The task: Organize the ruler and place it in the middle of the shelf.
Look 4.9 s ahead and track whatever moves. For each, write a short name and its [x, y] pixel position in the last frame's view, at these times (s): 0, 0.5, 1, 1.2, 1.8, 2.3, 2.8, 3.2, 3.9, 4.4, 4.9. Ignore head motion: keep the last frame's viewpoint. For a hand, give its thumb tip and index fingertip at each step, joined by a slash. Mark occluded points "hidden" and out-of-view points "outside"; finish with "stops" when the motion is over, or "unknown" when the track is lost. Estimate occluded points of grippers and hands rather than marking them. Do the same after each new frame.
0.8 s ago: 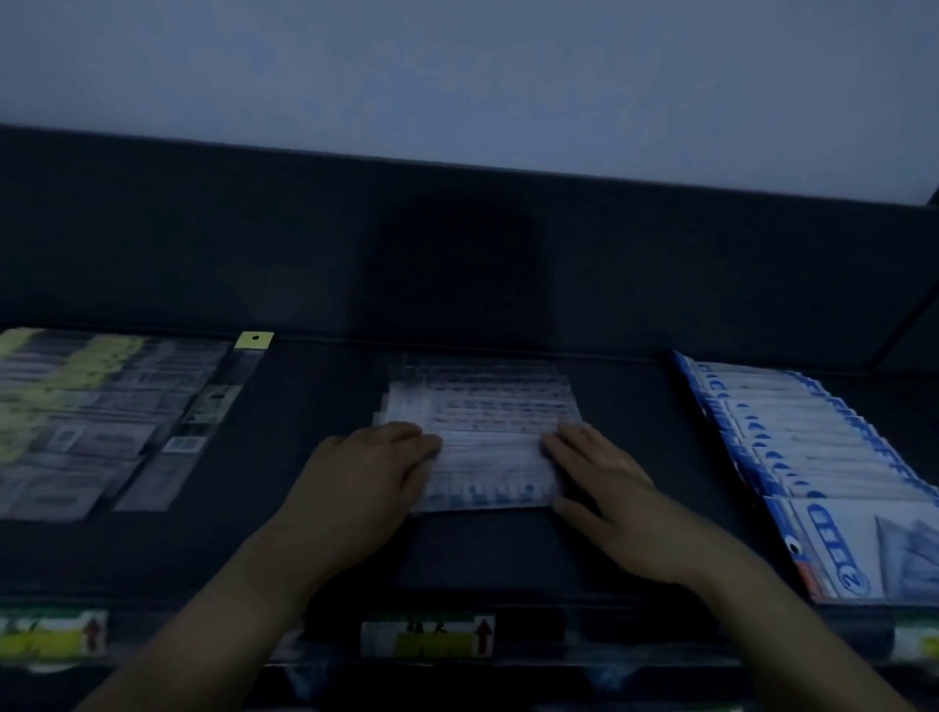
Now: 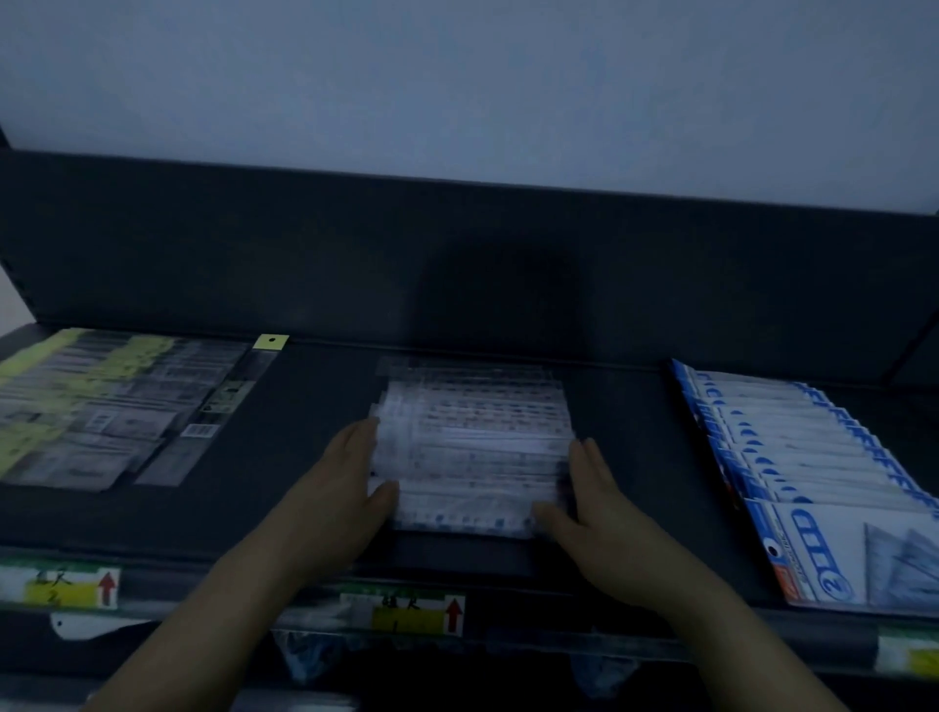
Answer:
stack of rulers with yellow tabs: [103, 404] [103, 404] [103, 404] [103, 404] [103, 404] [103, 404] [103, 404] [127, 414] [114, 415] [100, 400] [61, 416]
single ruler with yellow tab: [216, 410] [216, 410] [216, 410] [216, 410] [216, 410] [216, 410] [216, 410] [235, 408] [287, 393] [11, 452] outside
left hand: [402, 474]/[381, 409] [416, 400]/[402, 361] [428, 364]/[410, 347] [409, 361]/[393, 329] [458, 479]/[440, 417] [327, 424]/[317, 390] [151, 383]/[159, 347] [153, 406]/[175, 366] [134, 383]/[153, 357] outside outside
right hand: [532, 497]/[568, 431] [547, 418]/[560, 386] [538, 391]/[560, 365] [545, 397]/[566, 375] [521, 473]/[557, 420] [470, 429]/[497, 375] [242, 414]/[286, 389] [210, 408]/[275, 376] [280, 405]/[289, 413] [29, 442]/[31, 428] [76, 396]/[98, 379]

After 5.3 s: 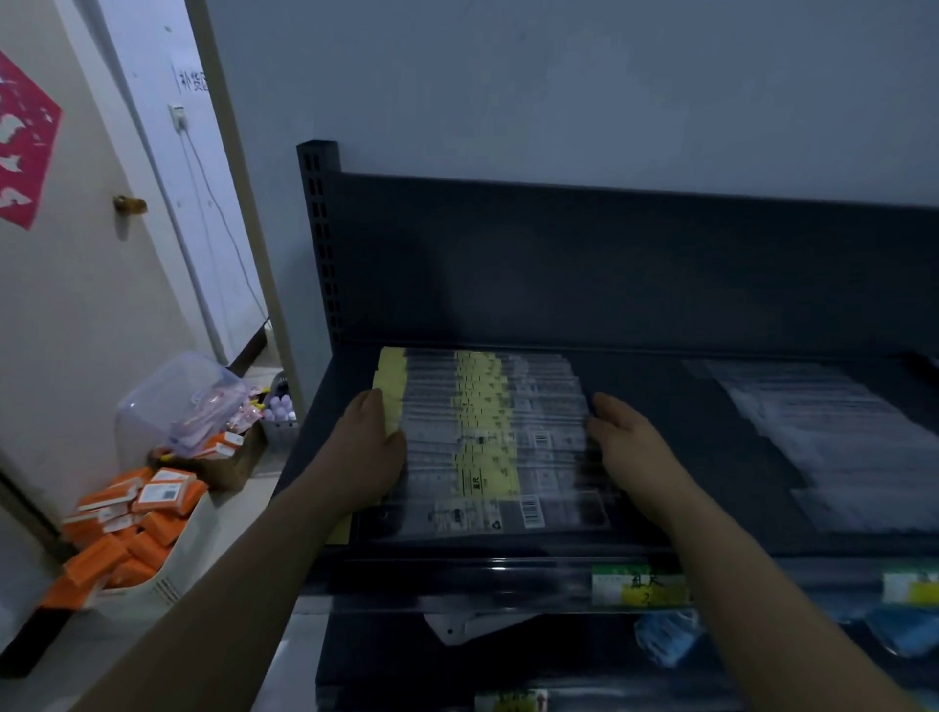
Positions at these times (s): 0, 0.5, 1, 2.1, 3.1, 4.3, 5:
left hand: [397, 429]/[385, 405] [376, 412]/[368, 405] [350, 444]/[355, 425] [403, 456]/[380, 426] [717, 427]/[689, 390] outside outside
right hand: [589, 415]/[584, 404] [596, 421]/[587, 410] [611, 444]/[619, 414] [593, 456]/[577, 445] [858, 482]/[856, 441] outside outside

